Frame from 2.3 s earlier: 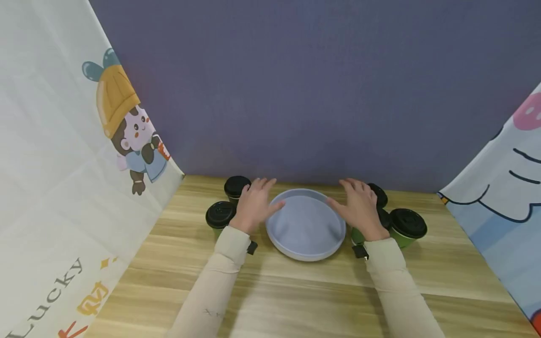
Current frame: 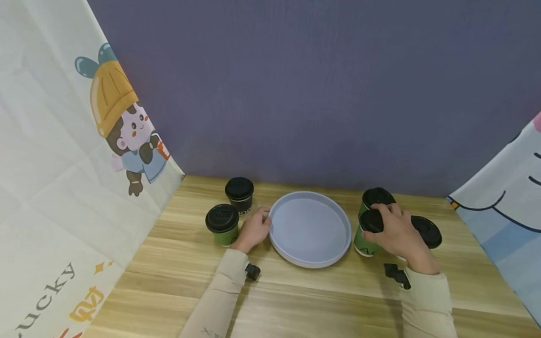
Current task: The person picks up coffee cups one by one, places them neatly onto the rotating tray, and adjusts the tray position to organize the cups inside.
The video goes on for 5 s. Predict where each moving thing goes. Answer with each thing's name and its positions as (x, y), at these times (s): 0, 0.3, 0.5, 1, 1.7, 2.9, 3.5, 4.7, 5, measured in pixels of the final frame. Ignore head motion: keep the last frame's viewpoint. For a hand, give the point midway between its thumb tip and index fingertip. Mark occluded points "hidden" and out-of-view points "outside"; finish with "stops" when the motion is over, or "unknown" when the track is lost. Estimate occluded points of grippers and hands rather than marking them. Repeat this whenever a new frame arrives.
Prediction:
green coffee cup with black lid: (370, 232) (370, 229) (369, 228) (363, 225) (330, 222) (292, 220) (287, 221) stops
right hand: (371, 220) (370, 217) (369, 215) (363, 211) (330, 212) (290, 213) (284, 214) (279, 215) (295, 205)

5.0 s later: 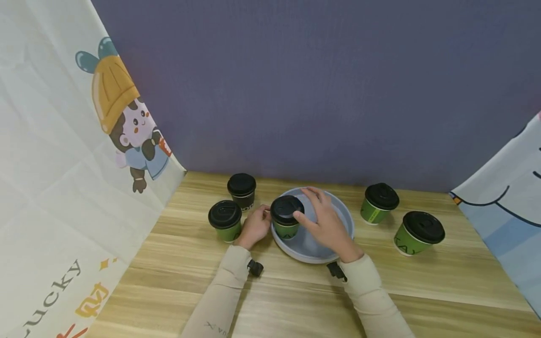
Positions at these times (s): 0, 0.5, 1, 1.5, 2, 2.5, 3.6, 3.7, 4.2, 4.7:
green coffee cup with black lid: (418, 233) (418, 233) (418, 233) (419, 233) (418, 233) (422, 225) (382, 204) (374, 205) (344, 210) (329, 216)
left hand: (274, 212) (272, 210) (276, 216) (287, 224) (285, 223) (283, 220) (278, 219) stops
right hand: (300, 201) (353, 189) (405, 189) (423, 203) (426, 216) (432, 209) (390, 191) (380, 193) (348, 201) (330, 210)

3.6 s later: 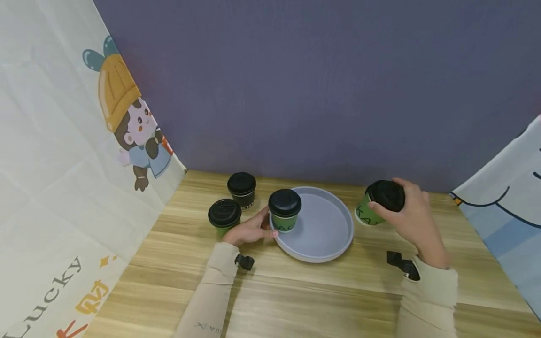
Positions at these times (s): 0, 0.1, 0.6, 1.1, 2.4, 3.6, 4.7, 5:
green coffee cup with black lid: (285, 210) (285, 210) (285, 209) (285, 209) (286, 207) (286, 203) (286, 200) (286, 199)
green coffee cup with black lid: (380, 203) (372, 204) (342, 209) (328, 215) (309, 226) (301, 227) (297, 227) (294, 226)
right hand: (388, 191) (378, 192) (347, 200) (329, 208) (306, 221) (302, 224) (369, 195) (384, 194)

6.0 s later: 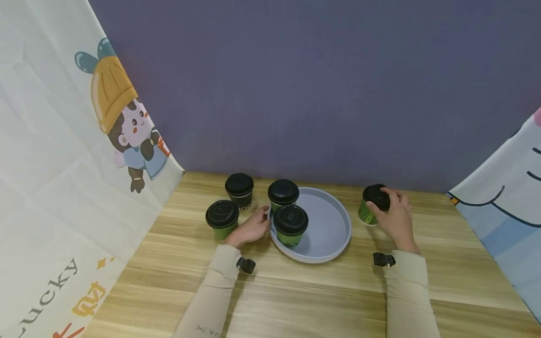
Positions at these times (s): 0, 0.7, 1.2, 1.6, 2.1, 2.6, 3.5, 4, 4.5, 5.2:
green coffee cup with black lid: (374, 205) (374, 207) (373, 208) (376, 207) (377, 207) (370, 207) (343, 219) (338, 222) (335, 223) (323, 230)
left hand: (271, 215) (271, 216) (271, 215) (274, 215) (272, 215) (274, 214) (272, 212) (271, 213) (279, 223) (278, 222)
right hand: (381, 195) (378, 199) (377, 202) (379, 202) (382, 202) (373, 202) (345, 215) (339, 217) (336, 219) (324, 229)

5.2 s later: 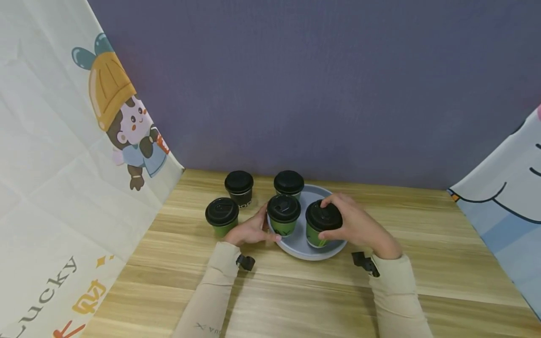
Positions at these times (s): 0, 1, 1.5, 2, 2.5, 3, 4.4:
green coffee cup with black lid: (289, 188) (291, 186) (292, 186) (294, 186) (298, 185) (301, 185) (308, 185)
green coffee cup with black lid: (283, 215) (282, 212) (281, 210) (281, 209) (281, 204) (282, 201) (284, 197)
green coffee cup with black lid: (322, 223) (310, 229) (307, 230) (304, 229) (299, 228) (297, 227) (293, 224)
right hand: (323, 223) (311, 230) (308, 232) (305, 233) (304, 226) (320, 211) (353, 213)

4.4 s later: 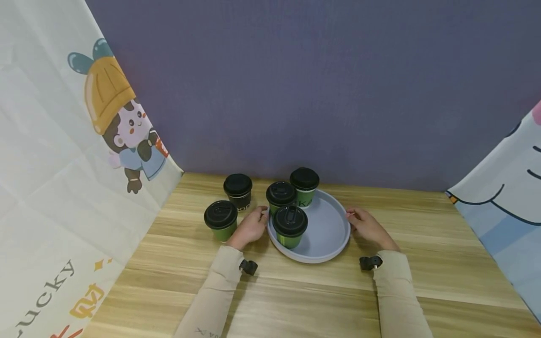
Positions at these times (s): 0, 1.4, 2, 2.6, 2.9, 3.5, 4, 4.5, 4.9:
round lavender rotating tray: (309, 225) (306, 232) (307, 232) (306, 232) (305, 232) (307, 232) (307, 232) (305, 237) (304, 237)
green coffee cup with black lid: (304, 187) (308, 193) (312, 195) (316, 195) (318, 197) (324, 198) (328, 200) (327, 207) (327, 207)
green coffee cup with black lid: (281, 199) (278, 202) (282, 200) (284, 197) (285, 197) (292, 196) (296, 196) (293, 200) (292, 200)
green coffee cup with black lid: (290, 226) (279, 230) (278, 228) (275, 223) (273, 220) (276, 216) (278, 210) (273, 211) (271, 209)
green coffee cup with black lid: (221, 221) (220, 224) (222, 224) (229, 224) (233, 225) (250, 228) (266, 230) (274, 234) (280, 237)
left hand: (269, 211) (225, 212) (225, 217) (231, 216) (237, 217) (255, 221) (269, 225) (276, 232) (283, 234)
right hand: (349, 215) (346, 227) (350, 226) (346, 228) stops

